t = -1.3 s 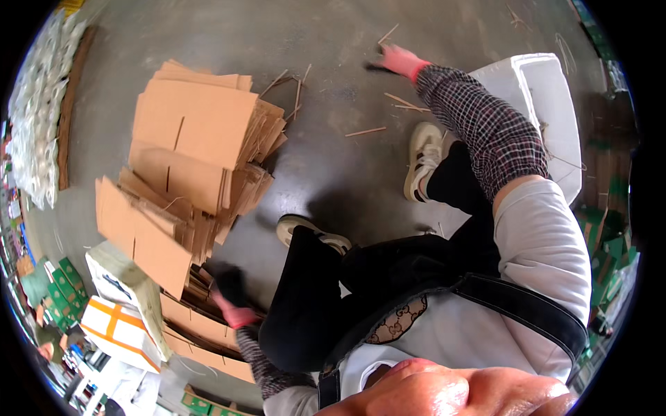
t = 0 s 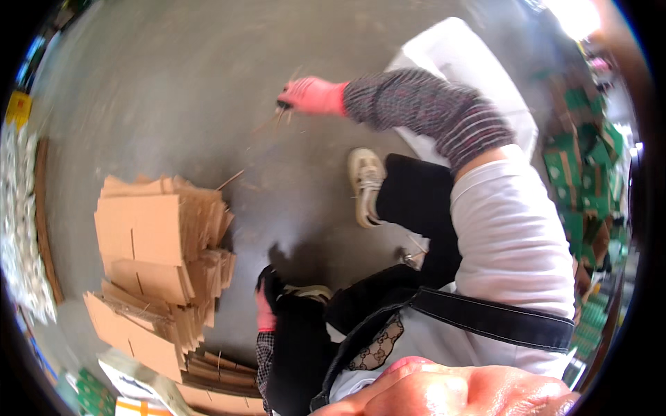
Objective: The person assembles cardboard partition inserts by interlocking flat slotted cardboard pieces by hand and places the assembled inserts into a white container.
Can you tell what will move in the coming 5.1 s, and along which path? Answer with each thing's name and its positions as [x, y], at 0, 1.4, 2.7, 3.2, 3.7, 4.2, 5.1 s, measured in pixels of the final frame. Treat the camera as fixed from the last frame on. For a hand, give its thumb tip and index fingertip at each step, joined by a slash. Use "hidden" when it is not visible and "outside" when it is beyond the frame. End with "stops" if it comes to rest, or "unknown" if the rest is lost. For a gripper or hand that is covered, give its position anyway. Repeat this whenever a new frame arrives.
large stack of short slotted cardboard pieces: [156, 265] [169, 258] [397, 207] [398, 170] [404, 200] stops
left hand: [272, 281]/[273, 268] [175, 322]/[180, 318] [339, 219]/[322, 215] [337, 233]/[326, 226] outside [306, 405]/[312, 402] [273, 386]/[254, 388]
right hand: [292, 105]/[286, 102] [197, 159]/[202, 161] [387, 168]/[379, 166] [475, 215]/[467, 214] [469, 288]/[458, 285] [359, 380]/[346, 366] [462, 206]/[453, 182]

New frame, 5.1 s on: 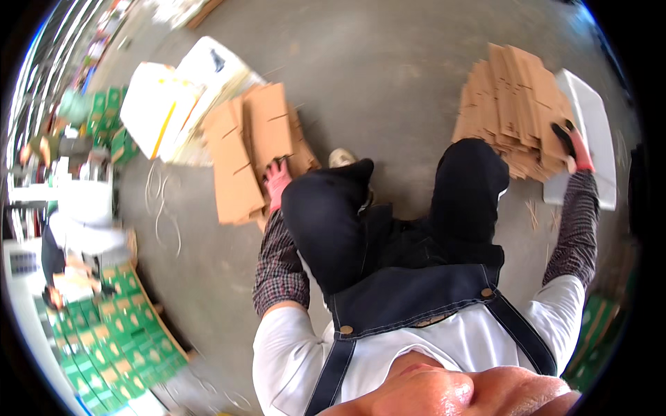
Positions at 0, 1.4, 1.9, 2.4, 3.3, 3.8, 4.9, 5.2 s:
small stack of short slotted cardboard pieces: hidden hidden hidden [536, 146] [468, 108] [438, 96] [433, 88] [433, 88]
long two-slot cardboard strip: hidden [375, 109] [442, 48] [502, 80] [422, 94] [363, 79] [364, 87] [363, 79]
short one-slot cardboard piece: hidden [417, 68] [477, 87] [537, 64] [439, 67] [397, 80] [349, 81] [347, 77]
left hand: [295, 175]/[282, 160] [373, 115]/[371, 105] [424, 35]/[431, 39] [490, 64]/[500, 69] [408, 92]/[418, 94] [357, 80]/[357, 83] [356, 109]/[356, 96] [354, 104]/[350, 88]
right hand: [559, 124]/[558, 119] [433, 75]/[441, 61] [468, 49]/[474, 37] [545, 103]/[547, 99] [443, 96]/[459, 88] [459, 99]/[473, 90] [368, 87]/[362, 79] [357, 93]/[357, 77]

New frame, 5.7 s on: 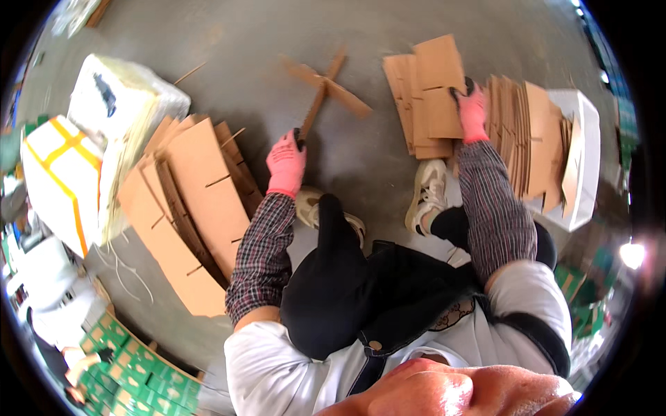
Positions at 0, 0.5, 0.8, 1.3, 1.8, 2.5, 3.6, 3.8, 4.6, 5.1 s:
long two-slot cardboard strip: [318, 99] [323, 108] [333, 94] hidden hidden hidden hidden hidden hidden hidden
short one-slot cardboard piece: [441, 86] [292, 133] [302, 128] hidden hidden hidden hidden hidden hidden hidden
long two-slot cardboard strip: hidden hidden hidden hidden hidden [179, 175] [78, 253] [168, 90] [335, 90] [348, 91]
short one-slot cardboard piece: hidden hidden hidden hidden [428, 89] [426, 102] [268, 192] [294, 183] [311, 94] [312, 98]
left hand: [303, 146]/[293, 134] [306, 151]/[302, 144] [298, 146]/[279, 132] [323, 154]/[319, 143] [355, 145]/[357, 140] [226, 204]/[195, 193] [93, 271]/[76, 277] [196, 139]/[160, 129] [314, 112]/[312, 111] [329, 125]/[326, 118]
right hand: [450, 88]/[463, 78] [326, 151]/[311, 132] [324, 135]/[311, 122] [416, 63]/[436, 43] [405, 114]/[430, 90] [426, 99]/[436, 87] [276, 192]/[279, 168] [293, 167]/[303, 152] [334, 116]/[326, 93] [339, 112]/[323, 93]

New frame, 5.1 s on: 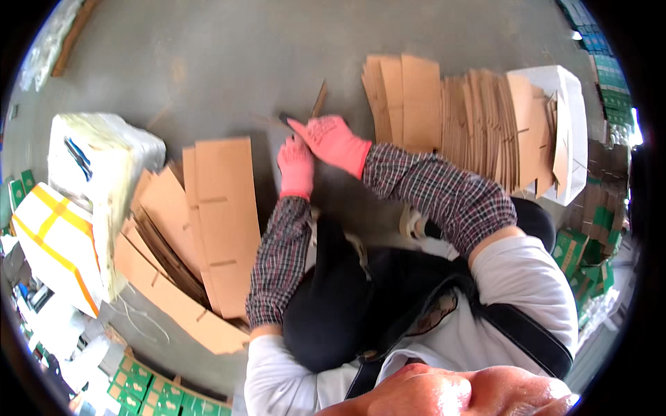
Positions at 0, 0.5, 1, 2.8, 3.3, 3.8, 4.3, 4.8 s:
long two-slot cardboard strip: [316, 108] [313, 132] [300, 128] hidden hidden hidden hidden hidden
short one-slot cardboard piece: [281, 124] [311, 138] [308, 111] hidden hidden hidden hidden hidden
short one-slot cardboard piece: [420, 102] [420, 102] [390, 118] hidden hidden hidden hidden hidden
long two-slot cardboard strip: [229, 224] [229, 224] [229, 224] [208, 225] [300, 117] [315, 114] [327, 68] hidden
short one-slot cardboard piece: hidden hidden hidden [402, 100] [365, 86] [288, 138] [375, 36] hidden
long two-slot cardboard strip: hidden hidden hidden hidden [229, 193] [229, 193] [231, 173] [242, 138]
left hand: [303, 145]/[299, 138] [301, 171]/[277, 148] [293, 181]/[279, 169] [208, 237]/[175, 238] [293, 158]/[272, 145] [302, 151]/[301, 146] [245, 164]/[207, 147] [225, 154]/[195, 144]
right hand: [311, 134]/[291, 117] [340, 128]/[345, 93] [390, 122]/[410, 94] [404, 120]/[434, 99] [387, 96]/[394, 75] [330, 162]/[307, 149] [393, 49]/[401, 27] [419, 62]/[438, 52]

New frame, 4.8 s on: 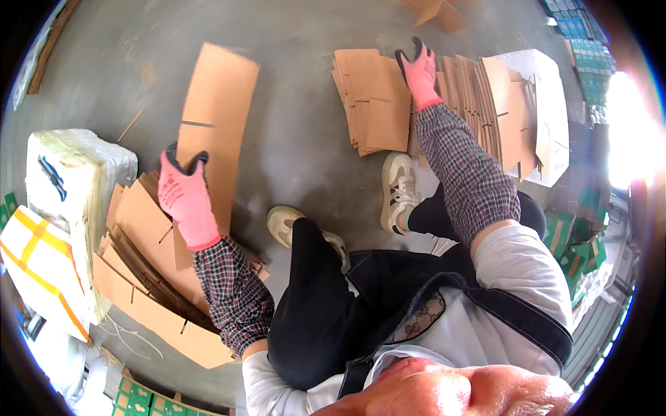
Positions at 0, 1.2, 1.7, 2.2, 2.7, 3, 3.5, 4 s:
long two-slot cardboard strip: [213, 140] [269, 112] [269, 105] outside [287, 67] [282, 57] [270, 65] [259, 63]
short one-slot cardboard piece: hidden [238, 131] [253, 123] outside [288, 56] [297, 50] [281, 54] [273, 50]
short one-slot cardboard piece: hidden [404, 59] [404, 59] [404, 59] [404, 59] [391, 13] [233, 104] [247, 96]
left hand: [198, 160]/[167, 151] [263, 149]/[262, 140] [263, 153]/[261, 135] [265, 167]/[240, 142] [249, 148]/[239, 134] [268, 116]/[254, 94] [257, 124]/[254, 121] [259, 118]/[252, 114]
right hand: [395, 55]/[413, 44] [301, 148]/[276, 129] [292, 125]/[269, 108] outside [367, 14]/[383, 11] [393, 4]/outside [268, 118]/[242, 104] [281, 111]/[266, 89]

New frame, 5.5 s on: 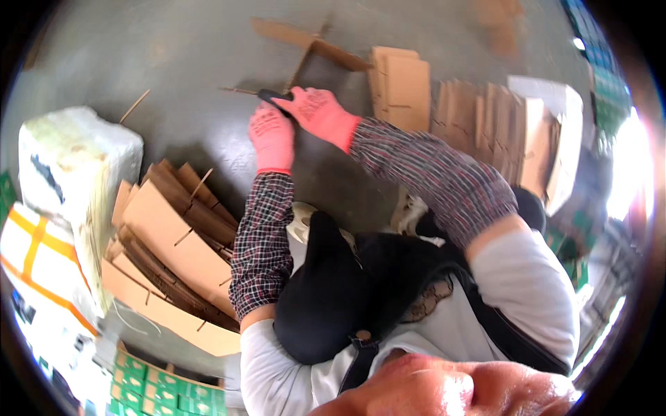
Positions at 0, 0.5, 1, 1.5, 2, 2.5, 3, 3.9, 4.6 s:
long two-slot cardboard strip: hidden hidden hidden outside [281, 130] [298, 114] [296, 122] hidden hidden
short one-slot cardboard piece: hidden hidden [496, 5] [515, 60] [294, 116] [300, 94] [307, 97] hidden hidden
long two-slot cardboard strip: [302, 62] outside hidden hidden hidden hidden hidden hidden hidden
short one-slot cardboard piece: [260, 94] outside hidden hidden hidden hidden hidden hidden hidden
short one-slot cardboard piece: hidden [408, 106] [408, 106] [408, 106] [411, 106] [277, 118] [254, 175] hidden hidden
long two-slot cardboard strip: hidden hidden hidden hidden hidden [169, 318] [169, 318] [159, 311] [288, 124]
short one-slot cardboard piece: hidden hidden hidden hidden hidden hidden [395, 137] [395, 137] [386, 104]
left hand: [276, 116]/[271, 114] [300, 143]/[280, 125] [283, 152]/[277, 132] [373, 67]/outside [277, 158]/[250, 129] [285, 159]/[271, 148] [282, 169]/[279, 165] [191, 312]/[157, 321] [287, 152]/[269, 134]
right hand: [290, 110]/[270, 99] outside [508, 16]/[514, 16] [532, 131]/[530, 115] [407, 97]/[428, 92] [341, 150]/[330, 127] [313, 193]/[288, 176] [411, 58]/[427, 40] [395, 100]/[411, 80]

